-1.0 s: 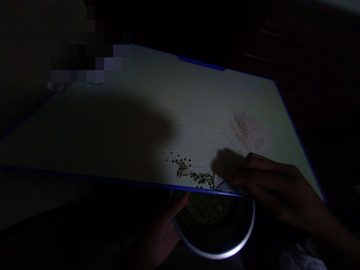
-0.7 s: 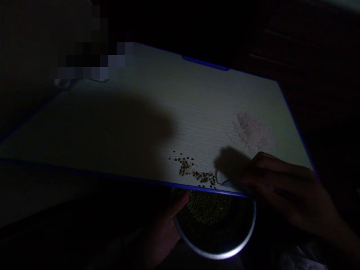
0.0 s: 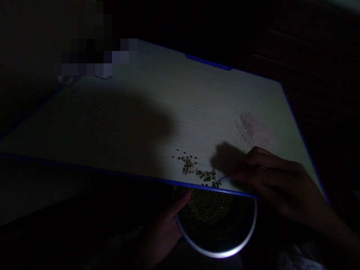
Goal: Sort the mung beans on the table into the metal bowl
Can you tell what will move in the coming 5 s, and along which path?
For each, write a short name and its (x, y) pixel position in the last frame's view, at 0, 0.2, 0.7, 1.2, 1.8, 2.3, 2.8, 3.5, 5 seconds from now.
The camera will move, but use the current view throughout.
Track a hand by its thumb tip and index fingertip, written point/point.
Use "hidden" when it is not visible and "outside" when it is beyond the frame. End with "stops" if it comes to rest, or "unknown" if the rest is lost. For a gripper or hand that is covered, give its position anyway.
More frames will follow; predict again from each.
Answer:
metal bowl of mung beans: (215, 218) (215, 218) (214, 218) (214, 218) (214, 218) (211, 217) (210, 217) stops
small clear plastic scraper: (226, 181) (226, 183) (224, 179) (222, 176) (217, 180) (208, 178) (218, 185) (216, 166) (219, 186)
left hand: (188, 192)/(192, 181) (189, 192)/(191, 185) (187, 190)/(194, 177) (186, 192)/(192, 178) (185, 197)/(189, 186) (183, 193)/(190, 178) (180, 193)/(185, 187) (177, 191)/(183, 183) (180, 192)/(187, 181)
right hand: (245, 180)/(230, 182) (247, 183)/(232, 183) (246, 182)/(232, 181) (242, 180)/(229, 177) (235, 178)/(223, 179) (224, 175)/(213, 180) (238, 181)/(225, 184) (235, 170)/(227, 170) (240, 188)/(228, 187)

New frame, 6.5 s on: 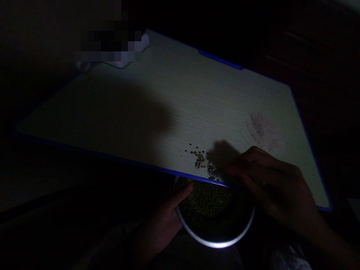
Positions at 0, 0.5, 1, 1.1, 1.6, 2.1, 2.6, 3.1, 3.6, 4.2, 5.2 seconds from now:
metal bowl of mung beans: (214, 210) (214, 210) (212, 209) (212, 209) (211, 208) (205, 208) (194, 206) (193, 208) (203, 212) (208, 212) (209, 212)
small clear plastic scraper: (219, 173) (215, 175) (225, 166) (227, 161) (228, 161) (241, 130) (200, 164) (213, 131) (209, 152) (227, 161) (232, 180)
loose mung beans: (204, 162) (203, 161) (202, 161) (202, 161) (202, 161) (202, 161) (197, 157) (204, 153) (202, 155) (205, 162) (204, 162)
left hand: (189, 184)/(194, 177) (190, 185)/(196, 177) (186, 184)/(190, 181) (187, 185)/(191, 180) (183, 184)/(188, 181) (181, 198)/(182, 181) (174, 205)/(173, 185) (168, 196)/(165, 189) (180, 186)/(185, 184) (181, 196)/(183, 185) (185, 184)/(191, 183)
right hand: (238, 174)/(226, 176) (236, 175)/(223, 178) (247, 171)/(237, 172) (246, 166)/(237, 165) (248, 171)/(239, 169) (257, 138)/(249, 135) (217, 169)/(205, 169) (232, 131)/(225, 129) (224, 146)/(212, 150) (247, 167)/(236, 165) (251, 179)/(239, 179)

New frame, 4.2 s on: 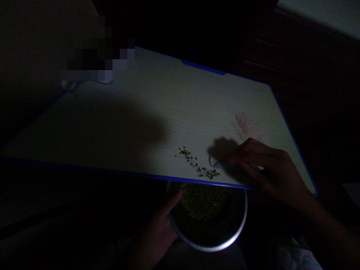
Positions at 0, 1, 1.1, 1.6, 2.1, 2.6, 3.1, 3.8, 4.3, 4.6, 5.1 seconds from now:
small clear plastic scraper: (218, 161) (224, 179) (222, 180) (224, 163) (218, 162) (225, 175) (224, 177) (221, 176) (222, 170) (217, 168) (220, 174)
left hand: (179, 201)/(180, 191) (181, 189)/(187, 187) (182, 187)/(189, 183) (180, 192)/(184, 188) (182, 192)/(186, 187) (182, 190)/(186, 185) (186, 196)/(187, 189) (185, 190)/(191, 178) (184, 190)/(191, 179) (183, 188)/(191, 180) (183, 193)/(188, 181)
right hand: (236, 165)/(226, 164) (241, 175)/(230, 177) (242, 177)/(230, 179) (244, 167)/(234, 165) (235, 161)/(223, 162) (245, 173)/(234, 173) (242, 175)/(232, 178) (239, 174)/(227, 176) (241, 170)/(231, 171) (239, 170)/(227, 170) (243, 172)/(227, 175)

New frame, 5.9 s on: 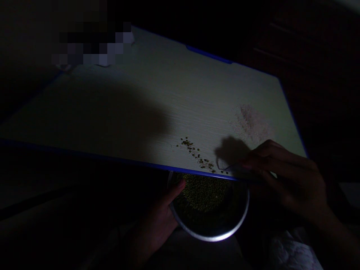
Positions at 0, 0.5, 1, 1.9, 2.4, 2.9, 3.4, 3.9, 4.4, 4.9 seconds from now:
small clear plastic scraper: (226, 164) (227, 162) (230, 175) (221, 167) (221, 171) (220, 151) (224, 163) (223, 162) (231, 148) (223, 148)
left hand: (189, 197)/(188, 176) (186, 185)/(191, 176) (190, 207)/(188, 187) (187, 178)/(193, 176) (189, 188)/(190, 181) (179, 180)/(185, 173) (187, 200)/(183, 182) (190, 201)/(185, 181) (176, 190)/(176, 179) (180, 180)/(182, 176)
right hand: (253, 169)/(241, 168) (250, 166)/(237, 165) (250, 174)/(239, 173) (245, 170)/(232, 169) (243, 173)/(231, 173) (240, 157)/(231, 155) (248, 167)/(236, 167) (247, 167)/(235, 167) (249, 151)/(242, 151) (240, 153)/(230, 152)

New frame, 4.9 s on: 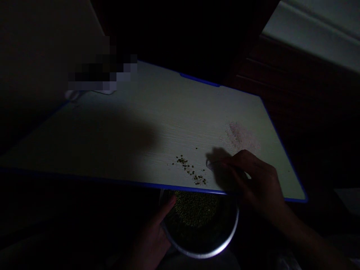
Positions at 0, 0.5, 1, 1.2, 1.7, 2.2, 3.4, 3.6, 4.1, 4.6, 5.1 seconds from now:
small clear plastic scraper: (214, 164) (203, 139) (199, 157) (174, 144) (183, 167) (209, 154) (216, 169) (214, 173) (216, 182) (213, 171) (211, 171)
loose mung beans: (190, 170) (190, 170) (190, 171) (192, 171) (196, 172) (201, 177) stops
left hand: (175, 197)/(177, 192) (163, 197)/(171, 191) unknown
right hand: (228, 168)/(220, 167) (217, 138)/(208, 140) (209, 151)/(200, 157) (179, 138)/(169, 145) (184, 157)/(177, 167) (226, 153)/(214, 153) (231, 165)/(223, 167) (227, 166)/(218, 167) (229, 174)/(219, 179) (230, 167)/(222, 170) (227, 166)/(216, 170)

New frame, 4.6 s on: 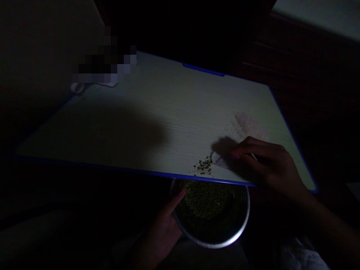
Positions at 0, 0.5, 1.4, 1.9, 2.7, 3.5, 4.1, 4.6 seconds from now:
metal bowl of mung beans: (211, 210) (211, 211) (210, 211) (211, 211) (210, 209) (210, 210) (203, 210) (202, 212)
small clear plastic scraper: (220, 160) (217, 160) (224, 161) (224, 155) (227, 165) (220, 176) (207, 157) (211, 157)
left hand: (185, 189)/(191, 186) (185, 190)/(191, 185) (185, 189)/(190, 186) (186, 189)/(193, 185) (187, 188)/(191, 187) (185, 189)/(189, 184) (179, 189)/(182, 187) (179, 191)/(182, 189)
right hand: (237, 156)/(229, 159) (235, 154)/(222, 159) (240, 157)/(231, 159) (237, 149)/(230, 151) (244, 162)/(236, 163) (241, 176)/(230, 176) (227, 156)/(217, 156) (230, 155)/(217, 156)

